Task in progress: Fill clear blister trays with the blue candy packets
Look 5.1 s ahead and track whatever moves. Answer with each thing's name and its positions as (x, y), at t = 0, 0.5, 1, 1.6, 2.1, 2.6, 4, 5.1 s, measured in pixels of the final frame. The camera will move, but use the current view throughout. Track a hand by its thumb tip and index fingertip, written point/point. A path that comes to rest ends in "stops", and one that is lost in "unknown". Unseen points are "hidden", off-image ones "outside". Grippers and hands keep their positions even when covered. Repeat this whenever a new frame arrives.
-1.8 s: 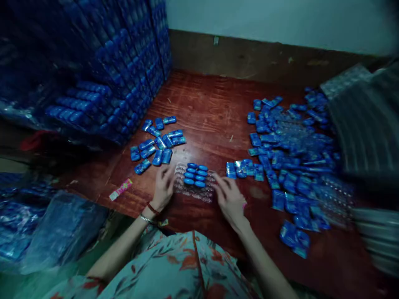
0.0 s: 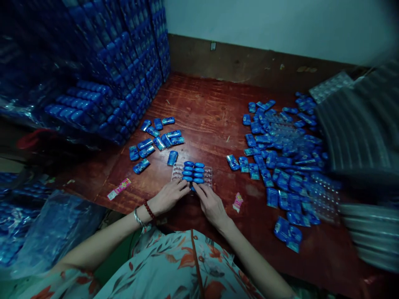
blue candy packet: (173, 158) (173, 158) (169, 162) (180, 189) (188, 193) (185, 191) stops
blue candy packet: hidden hidden hidden (260, 161) (265, 176) (249, 176) (194, 191) (194, 191)
blue candy packet: hidden hidden hidden hidden hidden hidden (164, 138) (175, 161)
left hand: (185, 192)/(190, 190) (173, 169)/(179, 162) (170, 165)/(169, 159) (177, 192)/(178, 188) (177, 197)/(187, 192) (181, 193)/(188, 192) (171, 139)/(165, 134) (172, 162)/(175, 159)
right hand: (201, 194)/(191, 183) (234, 175)/(237, 166) (233, 176)/(232, 172) (266, 160)/(265, 157) (273, 178)/(269, 173) (244, 178)/(249, 172) (243, 157)/(240, 153) (217, 150)/(220, 142)

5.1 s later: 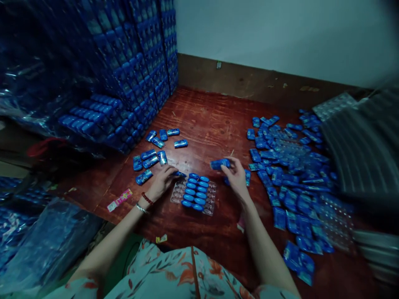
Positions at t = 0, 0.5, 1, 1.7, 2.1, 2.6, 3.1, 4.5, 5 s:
blue candy packet: (219, 164) (219, 185) (214, 181) (212, 176) stops
blue candy packet: (163, 158) (163, 158) (163, 158) (167, 161) (172, 179) (176, 180) (180, 178) hidden (180, 170)
blue candy packet: (228, 180) (228, 180) (228, 180) (226, 180) (226, 197) (214, 192) (213, 190) hidden (211, 179)
blue candy packet: (144, 177) (144, 177) (144, 177) (144, 177) (144, 177) (144, 177) (144, 177) (153, 193) (177, 183)
blue candy packet: hidden hidden hidden hidden (151, 162) (151, 162) (151, 162) (156, 161) (221, 199)
left hand: (175, 175)/(178, 172) (179, 175)/(180, 179) (181, 174)/(187, 179) (169, 162)/(165, 157) (168, 180)/(168, 177) (171, 185)/(176, 178) (175, 181)/(181, 179) (151, 196)/(151, 188) (173, 187)/(179, 185)
right hand: (221, 165)/(224, 158) (220, 186)/(215, 182) (217, 184)/(208, 182) (235, 181)/(224, 174) (230, 199)/(229, 193) (219, 197)/(215, 190) (223, 194)/(214, 193) (158, 167)/(152, 158) (226, 201)/(227, 196)

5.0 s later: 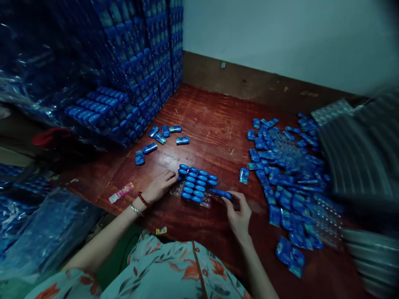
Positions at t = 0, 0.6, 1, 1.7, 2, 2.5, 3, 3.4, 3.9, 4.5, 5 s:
clear blister tray: (194, 188) (193, 186) (193, 180) stops
blue candy packet: (178, 178) (180, 177) (180, 168) stops
blue candy packet: (221, 194) (210, 184) (209, 179) stops
blue candy packet: (140, 158) (140, 158) (140, 158) (140, 158) (137, 155) (146, 170) (174, 176) (179, 174) stops
blue candy packet: (183, 140) (183, 140) (183, 140) (183, 140) (183, 140) (203, 145) (217, 189) (210, 187) stops
blue candy packet: (150, 148) (150, 148) (150, 148) (150, 148) (150, 148) (150, 148) (150, 148) (150, 148) (150, 148) (154, 150) (163, 178)
blue candy packet: (244, 176) (244, 176) (244, 176) (244, 176) (244, 176) (244, 176) (244, 176) (244, 176) (244, 176) (241, 173) (215, 192)
left hand: (174, 181)/(180, 180) (177, 180)/(180, 182) (178, 171)/(184, 172) (176, 175)/(187, 168) (144, 152)/(133, 146) (150, 172)/(145, 165) (168, 178)/(172, 173) (172, 178)/(181, 169) (181, 182)/(180, 184) (153, 151)/(150, 149) (165, 180)/(166, 176)
right hand: (225, 197)/(227, 193) (213, 187)/(206, 184) (214, 182)/(206, 179) (218, 185)/(208, 176) (195, 148)/(192, 144) (202, 148)/(203, 143) (220, 191)/(219, 189) (216, 194)/(209, 186) (212, 190)/(204, 183) (238, 171)/(243, 167) (220, 196)/(220, 190)

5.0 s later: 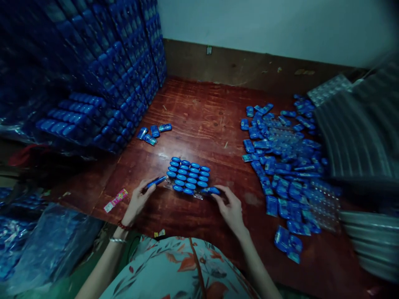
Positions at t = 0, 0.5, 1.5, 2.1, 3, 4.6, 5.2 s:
blue candy packet: (155, 183) (164, 181) (170, 182) (170, 182) (170, 182) (170, 182) (173, 178)
blue candy packet: (210, 191) (204, 192) (201, 190) (202, 191) (202, 191) (202, 191) (204, 186)
blue candy packet: (142, 133) (142, 133) (142, 133) (152, 151) (137, 182) (170, 187) (172, 183)
blue candy packet: (150, 140) (150, 140) (150, 140) (161, 161) (160, 217) (201, 200) (203, 192)
left hand: (156, 185)/(158, 180) (160, 186)/(164, 177) (161, 175)/(166, 165) (161, 158)/(158, 149) (141, 185)/(138, 179) (165, 192)/(172, 189) (166, 187)/(174, 181)
right hand: (215, 195)/(214, 188) (209, 197)/(204, 191) (204, 195)/(197, 186) (225, 188)/(218, 178) (164, 222)/(157, 214) (206, 202)/(196, 200) (201, 194)/(207, 179)

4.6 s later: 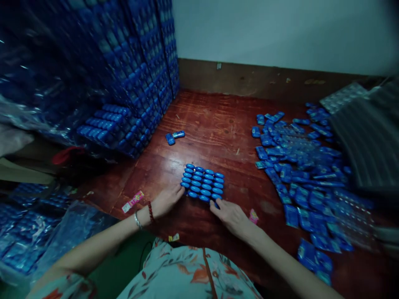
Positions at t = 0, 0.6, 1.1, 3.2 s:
clear blister tray: (201, 185) (204, 180) (200, 177) hidden
blue candy packet: (195, 189) (198, 184) (193, 181) hidden
blue candy packet: (206, 193) (208, 187) (203, 182) hidden
blue candy packet: (193, 194) (196, 189) (193, 186) hidden
blue candy packet: (204, 199) (207, 192) (203, 188) hidden
blue candy packet: (219, 175) (222, 170) (215, 165) hidden
blue candy packet: (219, 180) (221, 174) (214, 169) hidden
blue candy packet: (218, 185) (221, 179) (214, 174) hidden
blue candy packet: (218, 191) (220, 185) (214, 179) hidden
blue candy packet: (216, 197) (218, 190) (214, 184) hidden
blue candy packet: (215, 203) (217, 195) (213, 190) hidden
clear blister tray: (352, 220) (352, 220) hidden (241, 190)
left hand: (180, 194)/(186, 192) (180, 190)/(187, 184) (178, 177)/(181, 167) (216, 155)/(219, 150)
right hand: (221, 206)/(210, 204) (215, 198)/(221, 183) (216, 183)/(221, 171) (246, 209)/(246, 189)

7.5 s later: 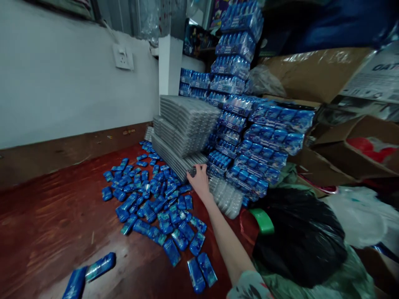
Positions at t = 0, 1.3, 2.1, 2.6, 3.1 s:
stack of clear blister trays: (190, 125) (190, 125) (190, 125) (202, 135) (199, 145)
right hand: (188, 172)/(192, 166) (188, 183)/(190, 177) (178, 186)/(183, 181) (172, 186)/(170, 183) (232, 178)/(257, 169)

